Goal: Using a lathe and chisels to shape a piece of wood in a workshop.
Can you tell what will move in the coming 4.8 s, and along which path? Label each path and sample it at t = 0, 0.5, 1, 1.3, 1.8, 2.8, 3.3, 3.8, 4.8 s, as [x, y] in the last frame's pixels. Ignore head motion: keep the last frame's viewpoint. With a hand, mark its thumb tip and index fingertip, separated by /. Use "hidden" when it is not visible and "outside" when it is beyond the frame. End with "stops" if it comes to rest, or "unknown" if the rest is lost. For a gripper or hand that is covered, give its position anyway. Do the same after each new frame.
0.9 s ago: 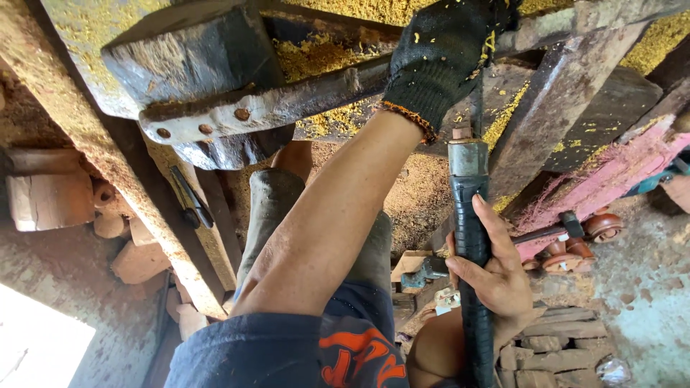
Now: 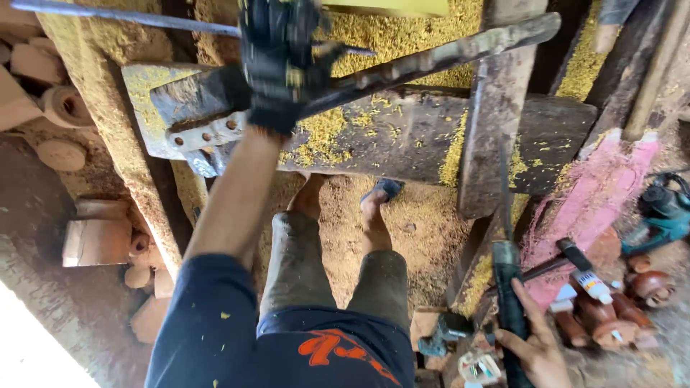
long chisel with black wrapped handle: [509, 286] [496, 288] [480, 249] [469, 246] [442, 258] [471, 263] [447, 228] [406, 203] [375, 168]
left hand: [341, 64]/[320, 43] [320, 3]/outside [345, 33]/outside [322, 33]/outside [313, 58]/outside [338, 124]/[330, 80] [347, 104]/[331, 78] [357, 96]/[354, 89] [356, 77]/[360, 46]
right hand: [496, 339]/[516, 291] [485, 330]/[500, 283] [469, 290]/[483, 251] [452, 289]/[470, 248] [422, 291]/[445, 246] [451, 299]/[480, 252] [442, 287]/[463, 224] [396, 253]/[419, 192] [369, 206]/[386, 147]

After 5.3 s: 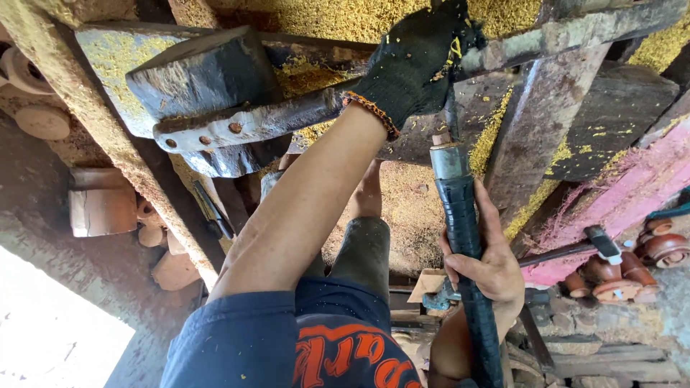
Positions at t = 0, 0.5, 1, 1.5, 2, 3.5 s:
long chisel with black wrapped handle: [459, 210] [449, 210] [446, 208] [447, 206] [446, 214] [441, 207]
left hand: [440, 60]/[452, 25] [445, 62]/[458, 25] [466, 36]/[466, 23] [463, 20]/[454, 24] [440, 44]/[431, 39] [463, 33]/[452, 33]
right hand: [448, 262]/[477, 184] [437, 260]/[469, 185] [429, 259]/[466, 186] [434, 259]/[467, 185] [438, 264]/[465, 189] [426, 257]/[459, 187]

